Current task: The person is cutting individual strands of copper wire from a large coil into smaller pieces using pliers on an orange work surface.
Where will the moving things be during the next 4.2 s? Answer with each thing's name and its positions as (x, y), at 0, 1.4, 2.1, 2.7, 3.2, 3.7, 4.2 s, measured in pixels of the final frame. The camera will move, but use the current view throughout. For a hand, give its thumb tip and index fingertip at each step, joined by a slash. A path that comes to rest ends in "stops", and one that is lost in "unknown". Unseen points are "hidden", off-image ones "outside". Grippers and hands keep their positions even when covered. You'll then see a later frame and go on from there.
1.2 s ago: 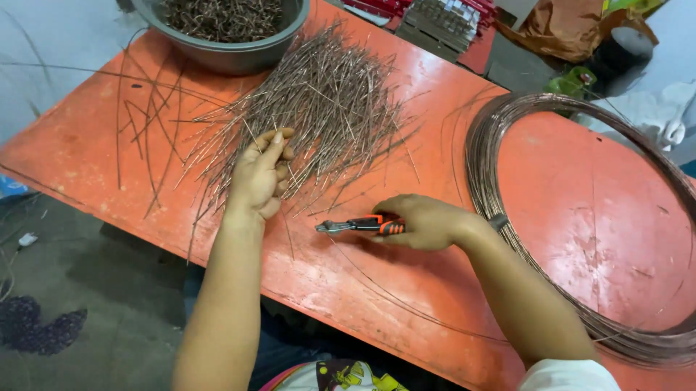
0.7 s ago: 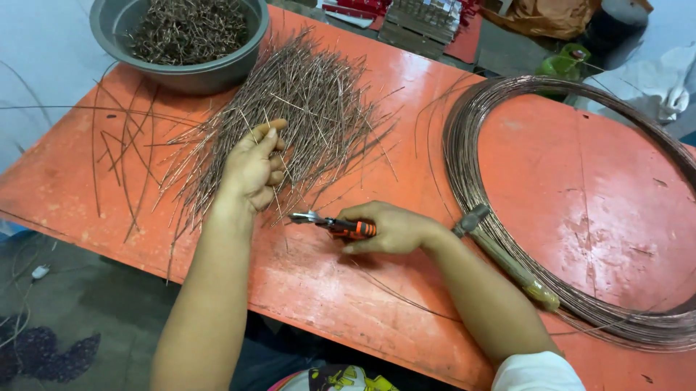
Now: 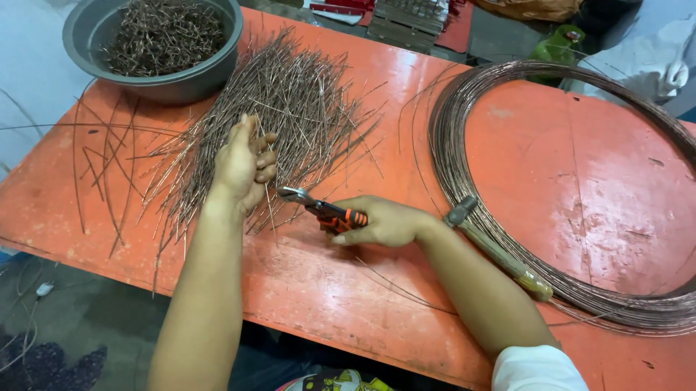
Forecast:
orange and black pliers: (326, 211) (328, 208) (334, 213) (326, 213) (320, 219) stops
long copper wire strand: (400, 290) (378, 284) (368, 297) (364, 297) (353, 303) (348, 309) (347, 307)
short copper wire piece: (261, 168) (262, 138) (259, 151) (255, 149) (255, 147) (260, 146) (255, 156)
left hand: (242, 117)/(257, 118) (255, 119)/(267, 110) (248, 118)/(260, 108) (249, 118)/(259, 107) (249, 116)/(260, 102) (252, 116)/(266, 101) (241, 119)/(255, 109)
right hand: (333, 242)/(319, 226) (331, 232)/(325, 217) (361, 218)/(352, 215) (352, 217)/(343, 214) (351, 220)/(344, 218) (346, 230)/(344, 227) (347, 225)/(346, 223)

